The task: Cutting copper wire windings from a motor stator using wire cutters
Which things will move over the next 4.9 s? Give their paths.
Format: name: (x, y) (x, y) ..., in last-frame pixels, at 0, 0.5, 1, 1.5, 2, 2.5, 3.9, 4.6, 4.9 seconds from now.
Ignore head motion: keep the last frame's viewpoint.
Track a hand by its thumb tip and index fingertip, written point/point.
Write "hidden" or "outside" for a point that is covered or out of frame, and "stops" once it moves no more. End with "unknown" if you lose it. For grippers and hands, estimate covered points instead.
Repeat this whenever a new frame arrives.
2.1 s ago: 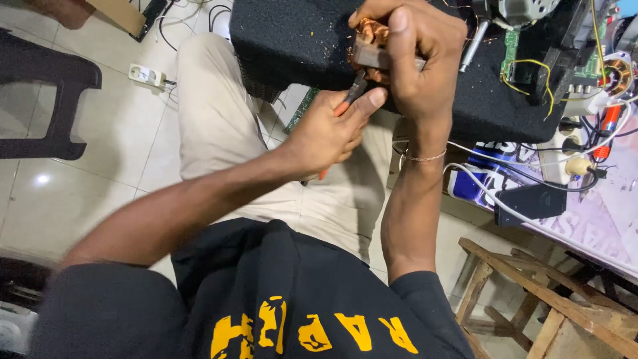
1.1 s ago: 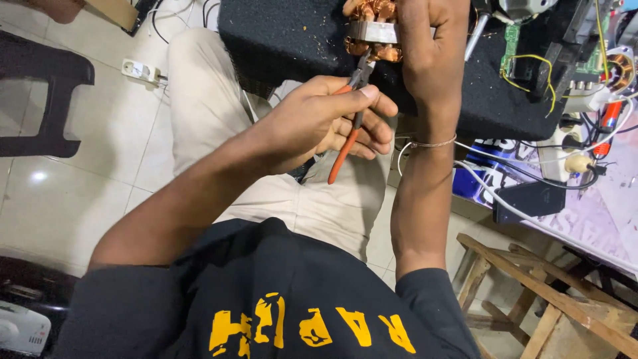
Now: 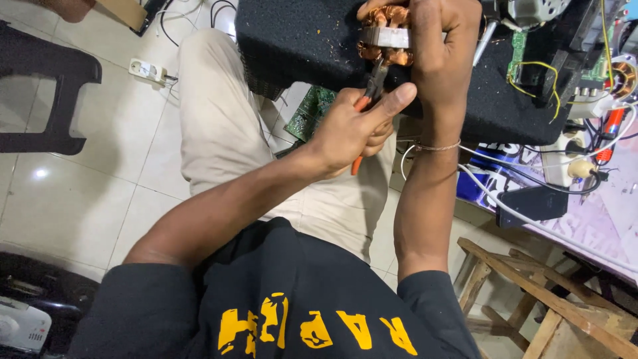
orange-handled wire cutters: (366, 110) (376, 107) (370, 109) (361, 97) (357, 97) (358, 124) (367, 112) (365, 101) (376, 117)
copper-wound motor stator: (391, 37) (403, 27) (402, 26) (402, 28) (397, 28) (400, 21) stops
left hand: (406, 96)/(376, 128) (411, 91)/(371, 125) (390, 78)/(364, 120) (376, 88)/(360, 94) (366, 96)/(356, 96) (376, 125)/(389, 135) (382, 76)/(364, 106) (381, 94)/(370, 100) (390, 104)/(416, 121)
right hand: outside/(421, 49) outside/(435, 41) outside/(439, 33) outside/(435, 43) outside/(428, 31) outside/(435, 12) outside/(436, 23) outside/(438, 15) outside/(440, 11)

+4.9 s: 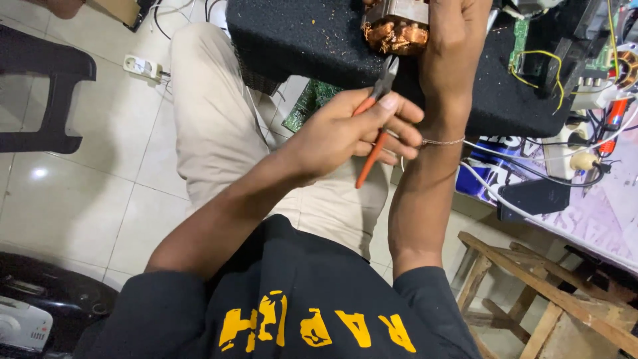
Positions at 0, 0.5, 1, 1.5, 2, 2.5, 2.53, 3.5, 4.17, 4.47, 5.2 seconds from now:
orange-handled wire cutters: (374, 115) (384, 115) (373, 107) (370, 111) (364, 100) (349, 94) (350, 96) (366, 116) (368, 117) (369, 121) (374, 112)
left hand: (388, 101)/(415, 118) (393, 86)/(430, 118) (392, 80)/(409, 112) (381, 59)/(410, 112) (396, 91)/(375, 132) (367, 83)/(347, 81) (367, 86)/(348, 93) (360, 57)/(397, 103) (368, 57)/(387, 101) (365, 66)/(385, 110) (382, 71)/(389, 124)
right hand: outside/(438, 5) outside/(437, 12) outside/(435, 9) outside/(422, 22) outside/(427, 36) outside/(430, 33) outside/(429, 35) outside/(429, 32) outside/(431, 38) outside/(432, 31) outside/(442, 23)

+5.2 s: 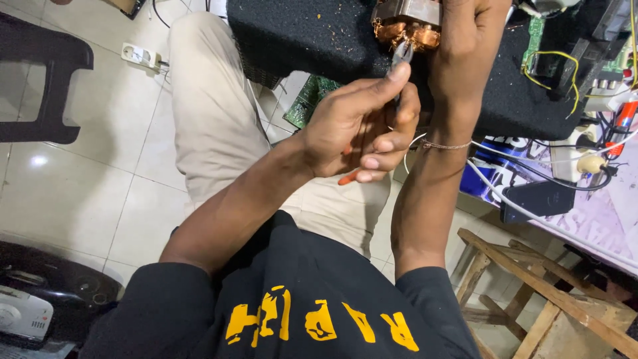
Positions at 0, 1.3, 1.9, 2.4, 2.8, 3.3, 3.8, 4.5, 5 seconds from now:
orange-handled wire cutters: (384, 108) (377, 110) (383, 120) (397, 122) (394, 114) (380, 104) (365, 93) (381, 115) (396, 127)
left hand: (393, 65)/(399, 121) (392, 83)/(423, 123) (385, 69)/(435, 117) (405, 87)/(448, 125) (400, 72)/(441, 119) (408, 82)/(402, 122) (367, 78)/(354, 80) (389, 85)/(423, 128) (400, 76)/(448, 123)
right hand: outside/(456, 16) outside/(452, 10) outside/(447, 25) outside/(449, 28) (447, 60)/(445, 83) outside/(448, 19) outside/(444, 28) outside/(448, 17) outside/(447, 17)

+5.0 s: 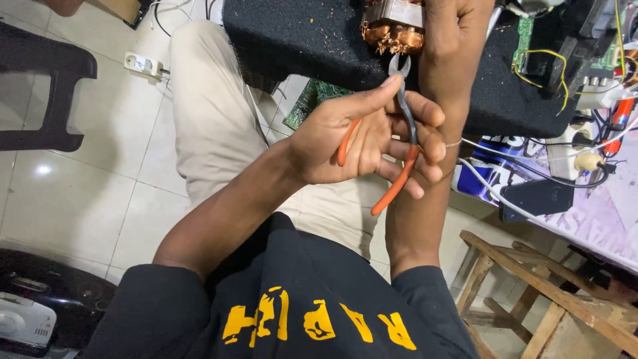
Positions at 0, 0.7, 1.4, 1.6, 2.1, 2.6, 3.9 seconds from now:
orange-handled wire cutters: (387, 128) (388, 119) (379, 113) (367, 105) (352, 89) (380, 119) (358, 126)
copper-wound motor stator: (396, 18) (397, 19) (397, 17) (396, 16) (401, 18) (395, 16) (387, 33)
left hand: (390, 77)/(437, 122) (395, 77)/(436, 116) (397, 70)/(413, 111) (394, 73)/(390, 113) (380, 74)/(354, 83) (390, 87)/(416, 118) (372, 75)/(399, 122)
right hand: outside/(436, 19) outside/(436, 25) outside/(426, 29) outside/(424, 31) outside/(426, 32) outside/(429, 33) outside/(425, 49)

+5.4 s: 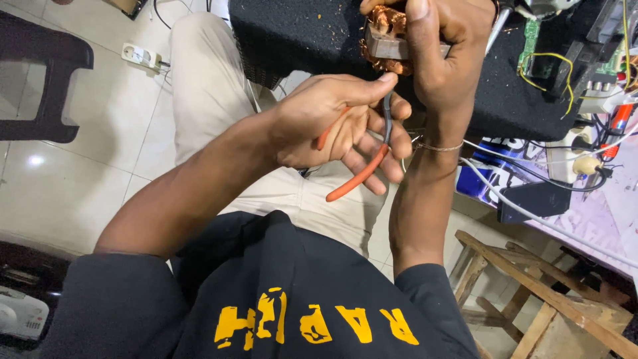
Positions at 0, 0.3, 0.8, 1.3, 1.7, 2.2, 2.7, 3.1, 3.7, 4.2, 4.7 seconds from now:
orange-handled wire cutters: (366, 125) (362, 118) (348, 96) (352, 105) (376, 95) (371, 52) (397, 55) (383, 29) (367, 33) (371, 51) (384, 31)
copper-wound motor stator: (397, 43) (397, 39) (394, 22) (422, 14) (426, 15) (432, 16) (430, 16) (421, 19) (426, 18) (426, 22) (425, 23)
left hand: (383, 74)/(400, 122) (389, 94)/(380, 129) (365, 79)/(346, 79) (377, 105)/(380, 119) (409, 96)/(396, 95) (427, 42)/(400, 1) (419, 28)/outside (427, 14)/(423, 5) (418, 21)/outside (392, 44)/(440, 6) (423, 25)/(427, 5)
right hand: (416, 0)/(378, 11) outside/(429, 49) outside/(424, 43) outside outside outside outside outside outside outside outside

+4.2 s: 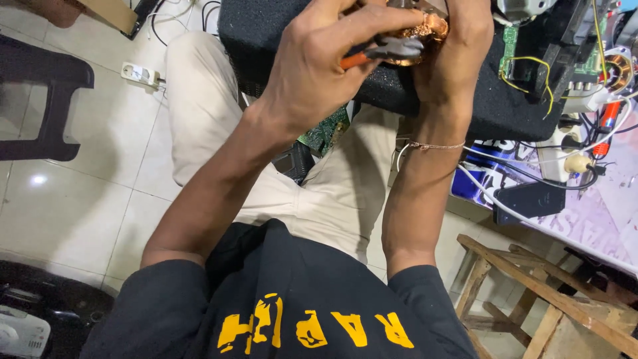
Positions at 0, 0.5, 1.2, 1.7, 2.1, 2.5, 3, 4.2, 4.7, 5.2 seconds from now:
orange-handled wire cutters: (357, 60) (368, 42) (356, 36) (335, 66) (349, 103) (373, 114) (379, 114) (347, 121) (357, 119) (365, 118)
copper-wound motor stator: (411, 30) (410, 31) (415, 27) (421, 22) (423, 20) (415, 26) (409, 28) (401, 39) (401, 33) (402, 34)
left hand: (377, 52)/(417, 16) (404, 34)/(405, 16) (409, 27)/(404, 7) (368, 51)/(383, 38) (360, 118)/(379, 89) (378, 106)/(404, 96) (382, 101)/(412, 98) (357, 90)/(378, 119) (367, 96)/(390, 114) (378, 78)/(391, 113)
right hand: outside outside outside outside outside outside outside outside/(389, 12) outside/(392, 11) outside/(386, 7)

